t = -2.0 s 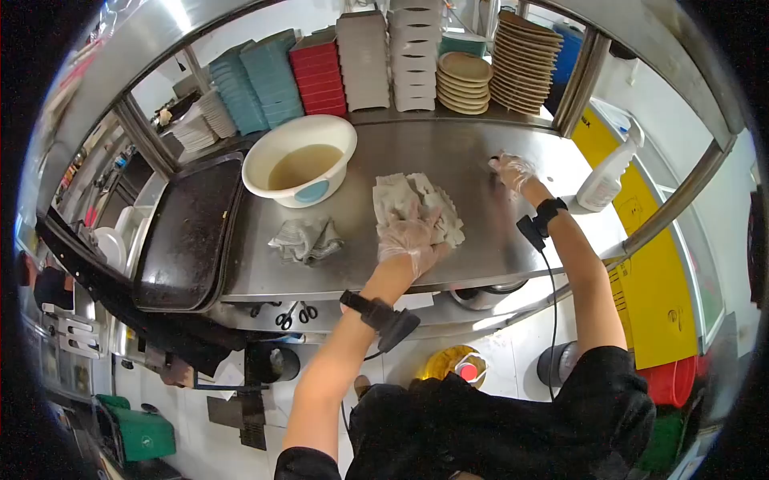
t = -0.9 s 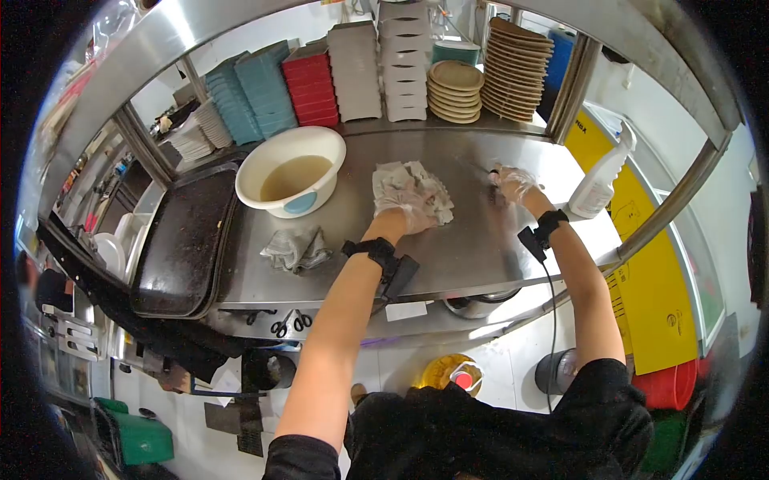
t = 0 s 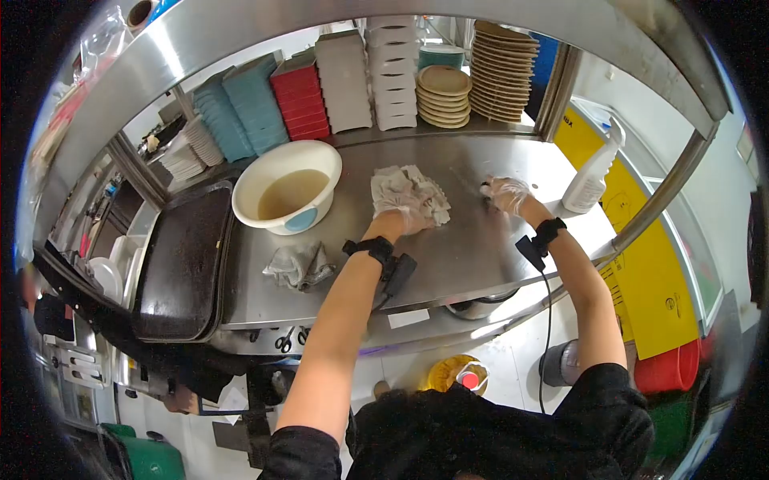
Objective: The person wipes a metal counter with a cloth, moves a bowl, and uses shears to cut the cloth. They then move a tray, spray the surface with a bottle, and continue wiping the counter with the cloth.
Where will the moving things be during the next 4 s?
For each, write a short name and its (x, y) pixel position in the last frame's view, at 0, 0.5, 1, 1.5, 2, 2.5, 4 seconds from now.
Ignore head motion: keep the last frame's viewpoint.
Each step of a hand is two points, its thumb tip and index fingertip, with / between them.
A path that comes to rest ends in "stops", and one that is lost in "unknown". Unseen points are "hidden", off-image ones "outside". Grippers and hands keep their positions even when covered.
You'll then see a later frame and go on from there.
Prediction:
large off-white cleaning cloth: (408, 194) (410, 189) (412, 184) stops
black-handled kitchen shears: (483, 190) (480, 185) (479, 177) (475, 175) (468, 179) (474, 182) (470, 176)
right hand: (487, 191)/(485, 186) (491, 192)/(485, 186) (475, 187)/(483, 181) (469, 177)/(478, 173) (468, 180)/(469, 182) (474, 182)/(477, 184) (464, 180)/(471, 178)

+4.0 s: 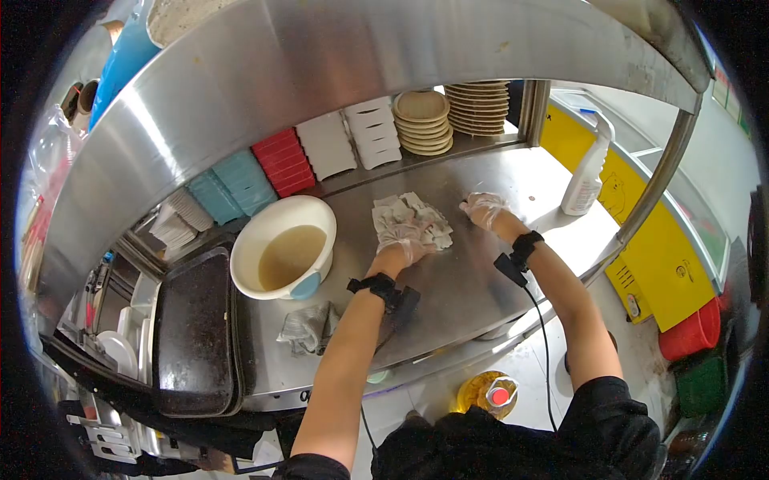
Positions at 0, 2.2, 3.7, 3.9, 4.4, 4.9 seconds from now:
large off-white cleaning cloth: (410, 221) (381, 191) (477, 283) stops
black-handled kitchen shears: (465, 202) (538, 225) (523, 275) (527, 276) (546, 283) (559, 288)
white plastic bowl with blue patch: (284, 247) (284, 247) (284, 247) (288, 245) (371, 216) (472, 191)
left hand: (434, 249)/(430, 219) (386, 191)/(381, 190) (271, 277)/(301, 276) (280, 275)/(283, 276) (348, 242)/(348, 243) (459, 214)/(454, 216)
right hand: (460, 208)/(466, 203) (538, 242)/(541, 236) (532, 292)/(534, 288) (536, 293)/(538, 292) (556, 299)/(553, 302) (568, 302)/(566, 306)

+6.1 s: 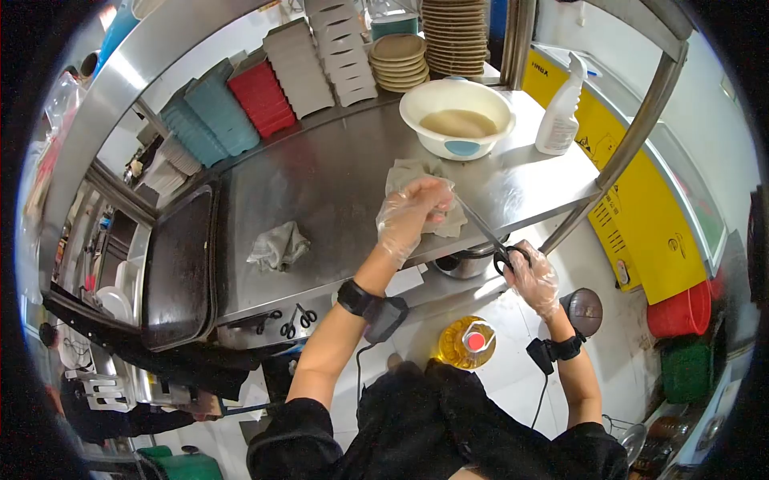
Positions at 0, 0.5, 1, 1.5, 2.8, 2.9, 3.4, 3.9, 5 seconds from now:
large off-white cleaning cloth: (421, 194) (421, 194) (421, 194) (421, 194) (421, 194) (421, 194) (421, 194) (404, 205) (354, 207)
black-handled kitchen shears: (494, 242) (522, 233) (499, 250) (494, 259) (503, 250) (502, 249) (495, 240) (459, 217) (457, 200)
small crumpled gray rag: (278, 246) (278, 246) (278, 246) (278, 246) (278, 246) (278, 246) (278, 246) (278, 246) (408, 193)
left hand: (443, 186)/(447, 188) (451, 194)/(465, 201) (457, 196)/(469, 202) (458, 206)/(468, 205) (454, 227)/(458, 213) (452, 228)/(456, 215) (415, 175)/(406, 178) (427, 223)/(414, 212) (413, 194)/(386, 168)
right hand: (505, 264)/(509, 260) (525, 263)/(533, 248) (508, 273)/(509, 266) (509, 273)/(498, 268) (519, 264)/(507, 259) (517, 264)/(505, 258) (513, 252)/(497, 247) (473, 230)/(463, 225) (473, 213)/(460, 212)

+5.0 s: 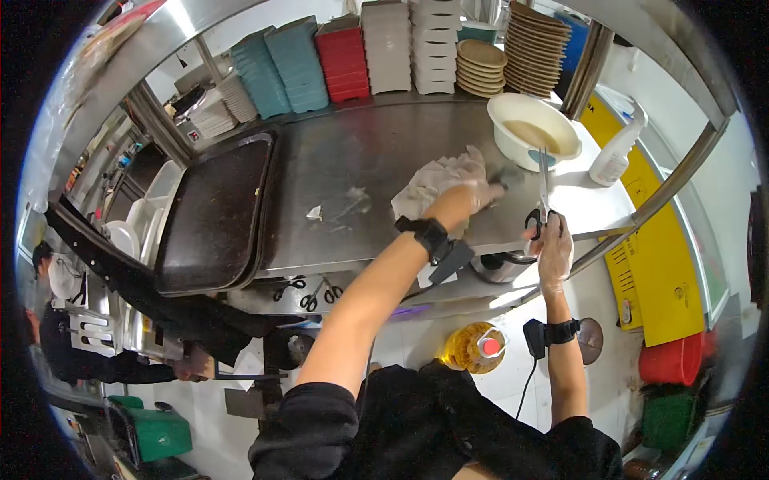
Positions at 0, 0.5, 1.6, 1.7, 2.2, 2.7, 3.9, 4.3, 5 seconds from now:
large off-white cleaning cloth: (440, 186) (355, 194) (430, 207) (396, 207) (318, 200) (349, 194) (333, 188) (332, 187) (392, 182)
black-handled kitchen shears: (543, 200) (526, 203) (490, 196) (490, 196) (496, 244) (474, 279) (410, 160) (492, 174) (468, 171)
left hand: (501, 187)/(474, 159) (381, 212)/(381, 187) (436, 242)/(436, 215) (404, 245)/(402, 217) (335, 220)/(322, 207) (364, 222)/(358, 201) (350, 216)/(339, 197) (355, 216)/(345, 199) (321, 214)/(321, 196)
right hand: (556, 214)/(541, 212) (539, 206)/(534, 208) (497, 205)/(498, 192) (497, 204)/(499, 194) (492, 247)/(492, 228) (471, 286)/(475, 269) (416, 162)/(415, 159) (498, 174)/(492, 159) (389, 205)/(402, 162)

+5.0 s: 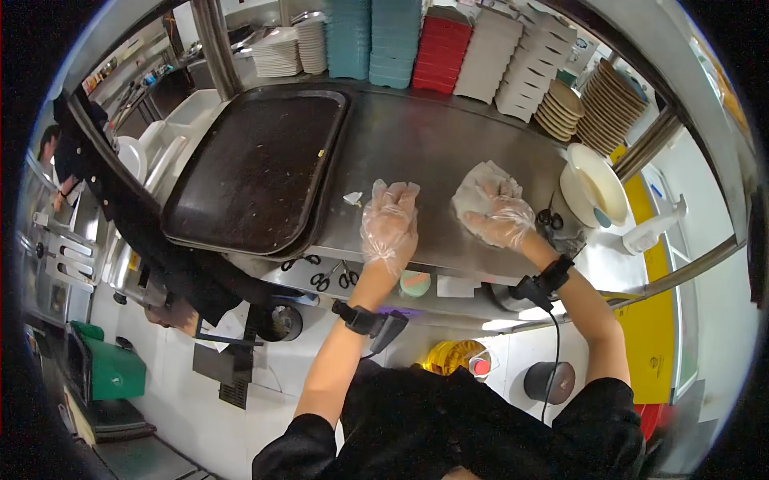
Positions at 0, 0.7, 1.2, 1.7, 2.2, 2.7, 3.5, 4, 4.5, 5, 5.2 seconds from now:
large off-white cleaning cloth: (487, 200) (475, 132) (395, 119) (421, 189) (468, 160) (404, 115) (366, 179) (353, 222) (387, 214) (419, 239) (400, 243)
small white paper scrap: (352, 198) (352, 198) (352, 198) hidden hidden hidden (355, 207) (353, 260) (357, 276) (376, 281) (379, 280)
left hand: (407, 208)/(415, 190) (411, 218)/(407, 200) (409, 216)/(402, 195) (396, 215)/(393, 190) (364, 203)/(363, 182) (366, 204)/(360, 182) (323, 267)/(337, 258) (325, 255)/(340, 241) (339, 265)/(348, 261) (359, 266)/(370, 267) (362, 264)/(372, 263)
right hand: (468, 219)/(488, 179) (470, 136)/(471, 126) (393, 136)/(375, 115) (443, 201)/(419, 187) (466, 181)/(467, 145) (400, 127)/(394, 105) (384, 198)/(351, 181) (385, 244)/(341, 231) (425, 230)/(396, 210) (437, 274)/(425, 239) (405, 281)/(406, 240)

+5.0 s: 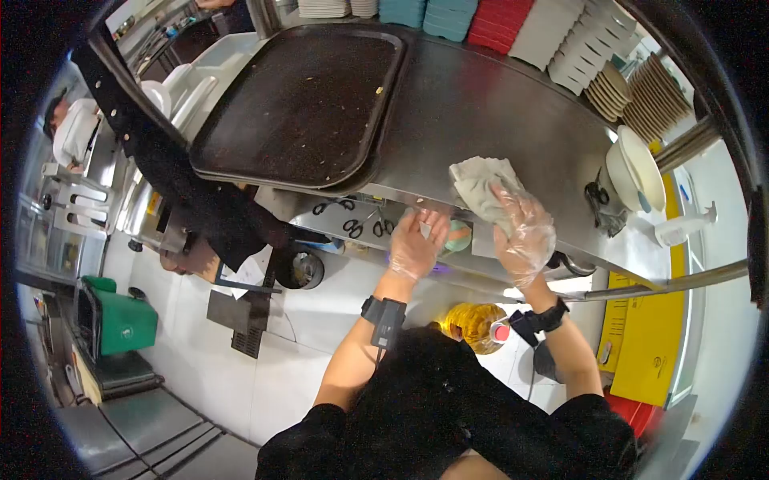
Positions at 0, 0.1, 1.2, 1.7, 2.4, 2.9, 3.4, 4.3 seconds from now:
large off-white cleaning cloth: (485, 188) (468, 190) (402, 188) (348, 211) (475, 277) (486, 321) (401, 331) (320, 300)
small white paper scrap: (425, 229) (428, 228) hidden hidden hidden hidden hidden (254, 275)
left hand: (411, 211)/(423, 213) (415, 209)/(425, 210) (391, 206)/(389, 187) (350, 213)/(359, 198) (404, 265)/(432, 264) (442, 317)/(444, 299) (351, 309)/(361, 312) (247, 274)/(257, 272)
right hand: (498, 227)/(494, 189) (466, 230)/(476, 186) (419, 215)/(387, 207) (365, 226)/(340, 218) (488, 291)/(476, 279) (510, 319)/(487, 313) (406, 334)/(397, 328) (319, 302)/(322, 297)

